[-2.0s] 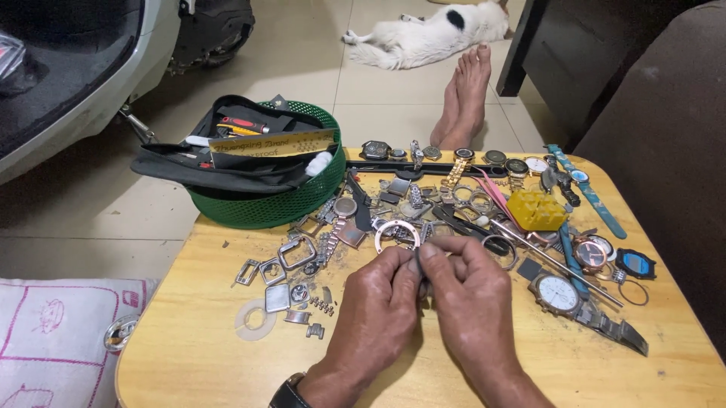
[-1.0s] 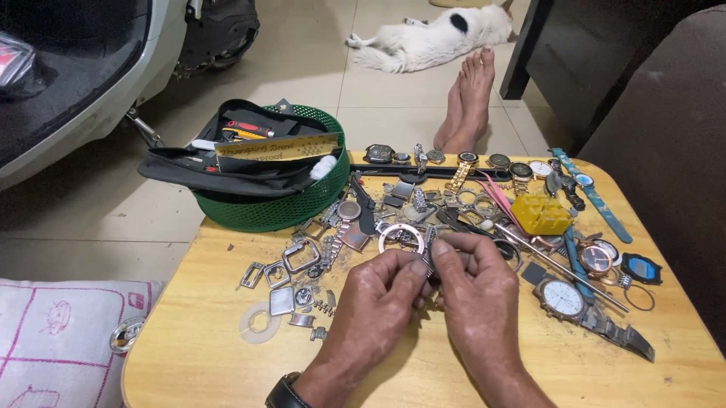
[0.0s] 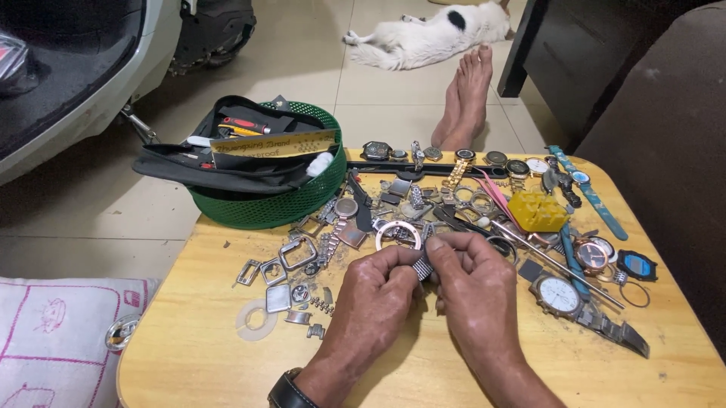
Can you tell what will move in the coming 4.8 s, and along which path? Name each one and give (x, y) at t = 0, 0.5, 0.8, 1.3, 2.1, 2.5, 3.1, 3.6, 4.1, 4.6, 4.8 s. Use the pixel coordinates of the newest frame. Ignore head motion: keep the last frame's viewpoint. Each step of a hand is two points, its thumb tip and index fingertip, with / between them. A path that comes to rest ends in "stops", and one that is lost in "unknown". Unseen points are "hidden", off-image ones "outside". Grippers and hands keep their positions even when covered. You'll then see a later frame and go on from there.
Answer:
left hand: (409, 276)/(433, 271) (411, 271)/(430, 263) (414, 268)/(422, 255) (413, 263)/(429, 269) (415, 267)/(430, 277) (418, 270)/(435, 276) (415, 273)/(429, 269) (418, 282)/(429, 268) (418, 277)/(429, 265) (419, 263)/(431, 259) (419, 263)/(427, 266)
right hand: (432, 251)/(431, 246) (429, 257)/(429, 246) (433, 252)/(433, 241) (428, 255)/(431, 248) (431, 254)/(433, 245) (418, 264)/(419, 252) (423, 262)/(426, 244) (426, 262)/(428, 249) (429, 257)/(430, 248) (430, 262)/(432, 246) (437, 256)/(439, 241)

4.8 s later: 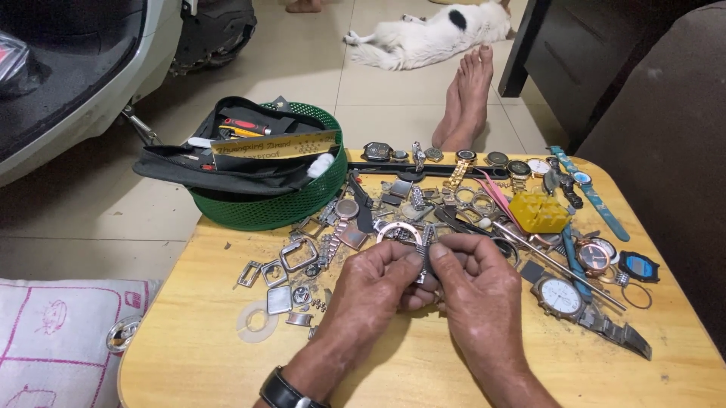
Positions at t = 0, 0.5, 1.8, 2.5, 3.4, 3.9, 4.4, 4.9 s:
left hand: (419, 264)/(427, 267) (418, 259)/(426, 276) (417, 257)/(429, 261) (418, 268)/(422, 282) (408, 261)/(416, 269) (415, 265)/(421, 278) stops
right hand: (437, 257)/(439, 242) (433, 259)/(434, 250) (428, 254)/(426, 247) (432, 256)/(434, 245) (422, 265)/(422, 256) (429, 261)/(429, 251) stops

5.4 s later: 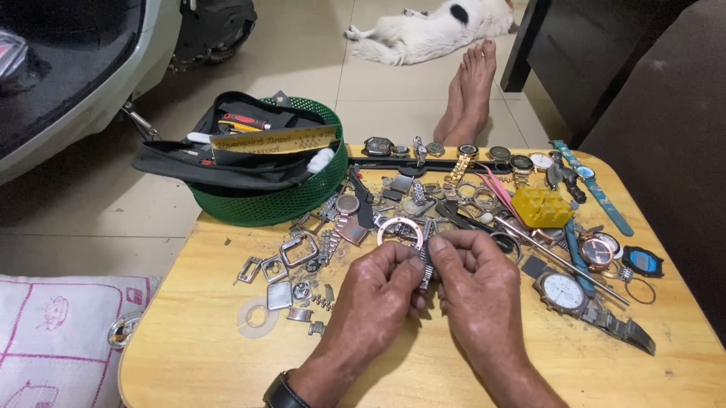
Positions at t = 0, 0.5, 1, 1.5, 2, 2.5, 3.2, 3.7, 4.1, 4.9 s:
left hand: (419, 268)/(429, 275) (417, 263)/(428, 271) (422, 271)/(429, 279) (421, 265)/(432, 260) (428, 280)/(413, 227) (425, 281)/(410, 247) (417, 277)/(407, 241) (428, 289)/(418, 245) (427, 290)/(408, 233) (419, 283)/(405, 231)
right hand: (436, 252)/(435, 242) (438, 251)/(438, 241) (434, 248)/(434, 240) (433, 254)/(436, 237) (443, 248)/(447, 238) (427, 261)/(445, 228) (436, 256)/(446, 224) (439, 245)/(445, 236) (442, 248)/(452, 228) (434, 262)/(437, 234)

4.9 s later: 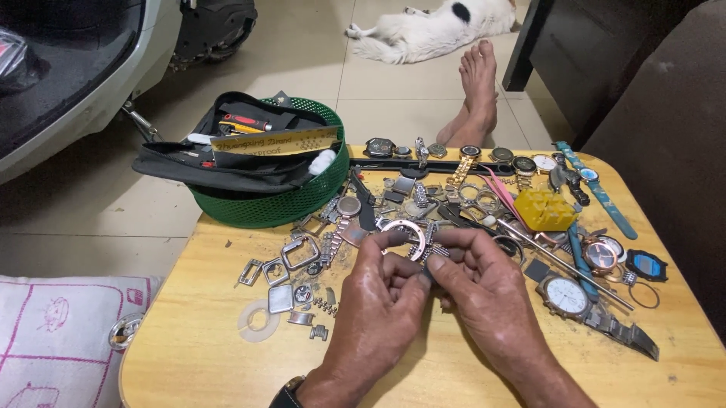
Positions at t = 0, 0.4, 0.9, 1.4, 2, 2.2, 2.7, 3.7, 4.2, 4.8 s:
small dark sandpaper square: hidden (436, 273) (442, 265) (442, 254) (435, 255) (431, 257) (423, 262) (428, 269) stops
left hand: (421, 288)/(407, 235) (430, 292)/(419, 246) (423, 291)/(413, 249) (436, 284)/(452, 276) (420, 270)/(440, 278) (420, 275)/(442, 280) (428, 278)/(436, 281) (422, 275)/(434, 275) (424, 278)/(435, 283) (420, 272)/(434, 270)
right hand: (437, 266)/(440, 238) (438, 262)/(442, 245) (447, 260)/(449, 242) (452, 248)/(451, 236) (442, 254)/(445, 242) (435, 263)/(435, 251) (433, 261)/(436, 248) (434, 265)/(441, 243) (433, 265)/(435, 253) (436, 263)/(437, 253)

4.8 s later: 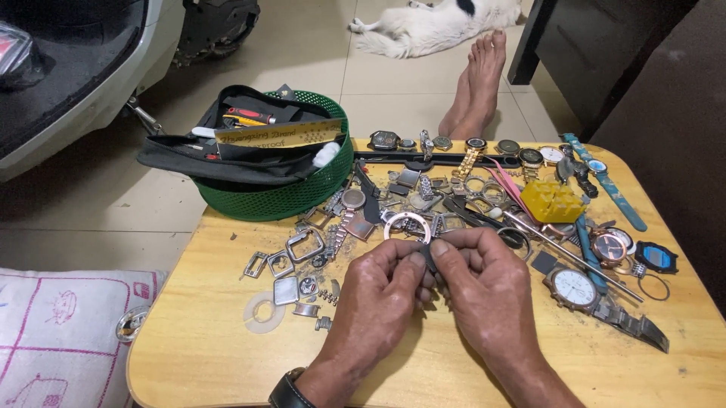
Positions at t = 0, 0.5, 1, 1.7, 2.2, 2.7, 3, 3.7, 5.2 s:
left hand: (422, 265)/(436, 262) (423, 267)/(437, 263) (427, 271)/(436, 273) (419, 260)/(434, 266) (420, 263)/(435, 270) (413, 265)/(436, 263) (413, 266)/(436, 263) (405, 255)/(426, 253) (405, 250)/(419, 259)

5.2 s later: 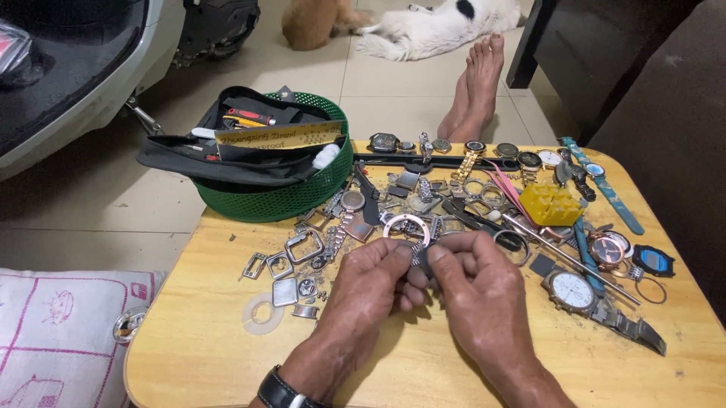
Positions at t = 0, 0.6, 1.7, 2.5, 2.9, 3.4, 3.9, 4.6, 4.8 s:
short metal watch band piece: (415, 257) (418, 258) (415, 251) hidden hidden hidden (399, 288) stops
small dark sandpaper square: (427, 261) (427, 259) (456, 251) (465, 277) stops
round silver watch case ring: (406, 232) (406, 232) (406, 232) (406, 232) (406, 234) (393, 235) (374, 237) stops
thin metal watchmaker's hammer: (569, 258) (569, 258) (569, 258) (569, 258) (569, 258) (569, 253) (567, 224) (497, 250) (526, 232)
left hand: (405, 252)/(419, 261) (409, 256)/(423, 266) (405, 251)/(414, 253) (405, 270)/(408, 282) (415, 251)/(397, 212) (404, 251)/(383, 205) (391, 240)/(373, 213) (363, 227)/(360, 209) (382, 237)/(369, 218)
right hand: (436, 263)/(437, 250) (437, 258)/(439, 250) (465, 248)/(468, 239) (473, 272)/(477, 271) (494, 254)/(501, 246) (543, 244)/(550, 238) (555, 218)/(565, 221) (482, 248)/(483, 236) (513, 229)/(517, 224)

